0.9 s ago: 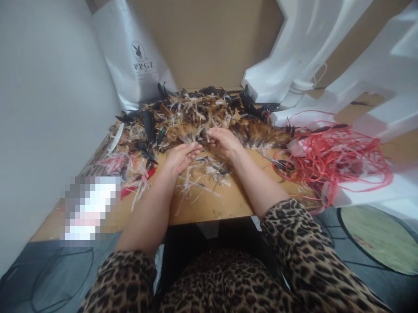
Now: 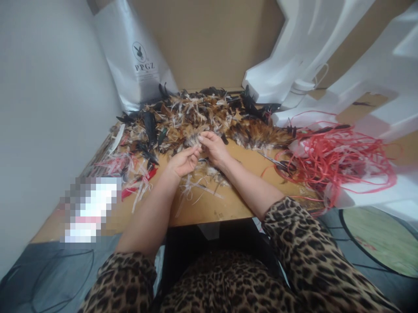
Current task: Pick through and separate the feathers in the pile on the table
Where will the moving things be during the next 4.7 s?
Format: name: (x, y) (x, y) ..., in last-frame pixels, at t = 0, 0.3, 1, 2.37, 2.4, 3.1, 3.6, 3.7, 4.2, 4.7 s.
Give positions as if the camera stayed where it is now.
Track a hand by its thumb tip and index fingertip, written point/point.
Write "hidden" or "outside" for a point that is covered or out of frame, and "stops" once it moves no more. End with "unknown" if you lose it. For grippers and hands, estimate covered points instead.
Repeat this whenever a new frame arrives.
bunch of brown feathers: (191, 136) (187, 132) (188, 132) (190, 129) (190, 129) (194, 132) (191, 132) (186, 132) (181, 131) (183, 135)
right hand: (198, 138)/(200, 138) (200, 136)/(199, 138) (196, 143)/(198, 144) (196, 140)/(198, 144) (196, 140)/(199, 144) (195, 144)/(198, 147) (197, 144)/(200, 147) (207, 140)/(206, 137) (214, 155)/(216, 148) (207, 132)/(208, 134)

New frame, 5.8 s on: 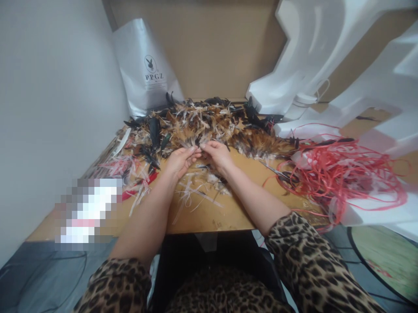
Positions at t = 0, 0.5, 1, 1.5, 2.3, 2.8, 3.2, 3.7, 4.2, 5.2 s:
bunch of brown feathers: (189, 137) (194, 138) (194, 140) (198, 138) (196, 137) (179, 133) (175, 132) (178, 132) (150, 125) (194, 136)
short white tie strip: hidden hidden hidden hidden hidden (192, 185) (197, 150) (195, 154) hidden hidden
thin white tie strip: hidden hidden hidden hidden hidden hidden hidden (191, 177) (194, 178) (202, 153)
left hand: (196, 149)/(198, 149) (200, 153)/(200, 156) (201, 155)/(200, 159) (201, 154)/(201, 157) (197, 151)/(197, 155) (188, 144)/(188, 146) (185, 143)/(187, 144) (187, 146)/(189, 144) (162, 137)/(164, 131) (195, 151)/(195, 154)
right hand: (201, 145)/(205, 149) (199, 148)/(201, 150) (199, 151)/(201, 153) (198, 149)/(202, 153) (196, 150)/(199, 149) (197, 192)/(196, 194) (198, 157)/(201, 156) (199, 159)/(201, 158) (202, 191)/(202, 191) (210, 152)/(208, 155)

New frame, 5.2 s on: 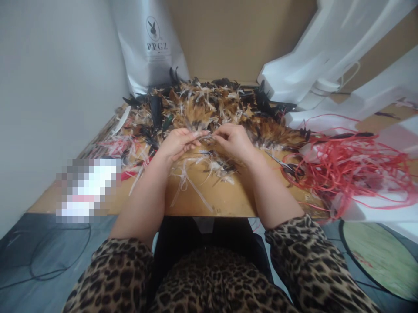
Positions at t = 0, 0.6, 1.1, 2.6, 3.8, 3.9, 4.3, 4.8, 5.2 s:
bunch of brown feathers: (199, 117) (201, 125) (205, 125) (211, 122) (210, 123) (210, 123) (211, 128) (224, 157) (209, 129)
thin white tie strip: (206, 136) (204, 140) (203, 142) (207, 137) (206, 136) (205, 136) (204, 141) (212, 151) (207, 141)
left hand: (200, 135)/(200, 138) (203, 139)/(203, 142) (206, 142)/(203, 146) (208, 137)/(206, 141) (207, 138)/(207, 139) (207, 138)/(207, 139) (206, 142)/(204, 147) (212, 156)/(213, 159) (209, 144)/(206, 145)
right hand: (216, 137)/(213, 139) (211, 138)/(209, 140) (210, 139)/(210, 140) (209, 137)/(209, 139) (210, 135)/(210, 139) (210, 135)/(210, 138) (207, 140)/(207, 143) (211, 145)/(211, 146) (208, 137)/(211, 139)

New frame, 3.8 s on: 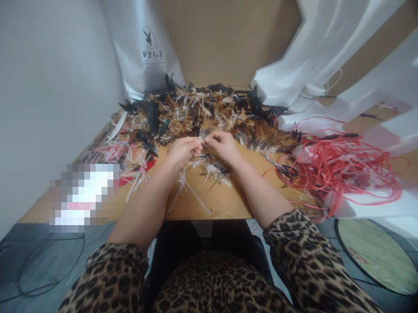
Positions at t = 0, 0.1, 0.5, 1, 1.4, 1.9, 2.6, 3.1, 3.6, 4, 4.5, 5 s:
bunch of brown feathers: (206, 127) (205, 127) (207, 133) (220, 160) (205, 133) stops
thin white tie strip: (202, 140) (201, 140) (200, 145) (208, 155) (203, 145) (206, 143) (203, 142) (203, 144) (202, 146) stops
left hand: (203, 142)/(203, 143) (203, 142)/(203, 143) (202, 146)/(201, 151) (209, 159)/(209, 162) (205, 147)/(202, 149) (203, 145)/(202, 148) (203, 141)/(203, 143) (205, 147)/(202, 144) (205, 149)/(203, 147) (206, 147)/(202, 147) (204, 146)/(200, 145) (206, 149)/(203, 147)
right hand: (205, 139)/(207, 143) (206, 139)/(206, 142) (203, 144)/(203, 147) (207, 149)/(207, 149) (204, 141)/(207, 143) (206, 138)/(211, 140) (204, 143)/(206, 144) (205, 143)/(207, 146) (203, 142)/(204, 144) (208, 144)/(206, 142) stops

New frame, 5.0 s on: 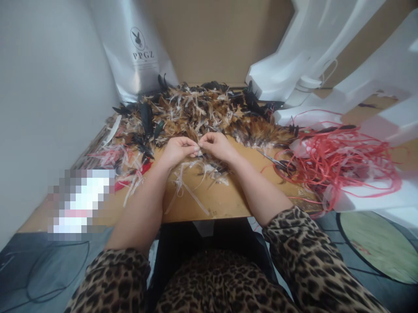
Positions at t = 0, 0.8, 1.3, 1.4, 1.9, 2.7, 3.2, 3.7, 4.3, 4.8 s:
bunch of brown feathers: (198, 135) (196, 134) (196, 134) (196, 134) (198, 134) (199, 134) (200, 130) (199, 128) (200, 124) (198, 129)
thin white tie strip: (199, 149) (196, 147) (196, 145) (196, 145) (197, 144) (197, 144) (200, 139) (198, 136) (198, 134) (199, 145)
left hand: (200, 149)/(197, 148) (197, 148)/(194, 144) (197, 146)/(196, 140) (196, 145)/(196, 139) (196, 144)/(198, 140) (194, 143)/(197, 143) (193, 142)/(194, 140) (195, 138)/(192, 138) (196, 140)/(196, 137) (201, 145)/(200, 145)
right hand: (200, 144)/(200, 146) (199, 142)/(199, 143) (197, 144)/(197, 144) (198, 145)/(197, 145) (198, 142)/(197, 145) (199, 143)/(199, 144) (209, 138)/(208, 139) (206, 133)/(207, 135) (203, 132)/(206, 134) (202, 138)/(204, 138)

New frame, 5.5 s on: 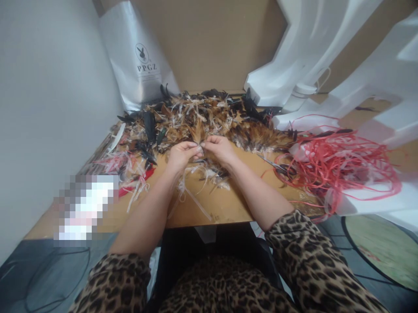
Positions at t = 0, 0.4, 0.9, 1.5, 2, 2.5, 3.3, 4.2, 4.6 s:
bunch of brown feathers: (198, 136) (196, 134) (197, 135) (195, 133) (193, 133) (194, 132) (195, 133) (240, 123) (246, 132)
thin white tie strip: (200, 150) (199, 149) (198, 149) (197, 147) (194, 147) (196, 145) (196, 146) (240, 136) hidden
left hand: (201, 149)/(197, 147) (200, 149)/(197, 148) (200, 147)/(197, 148) (198, 145)/(194, 143) (195, 143)/(192, 144) (196, 143)/(194, 144) (199, 146)/(196, 147) (195, 145)/(194, 143) (195, 146)/(194, 144)
right hand: (202, 144)/(206, 148) (201, 145)/(203, 145) (201, 146)/(202, 147) (199, 143)/(201, 146) (198, 143)/(200, 146) (200, 141)/(204, 146) (200, 142)/(204, 147) (241, 125)/(241, 132) (246, 139)/(245, 143)

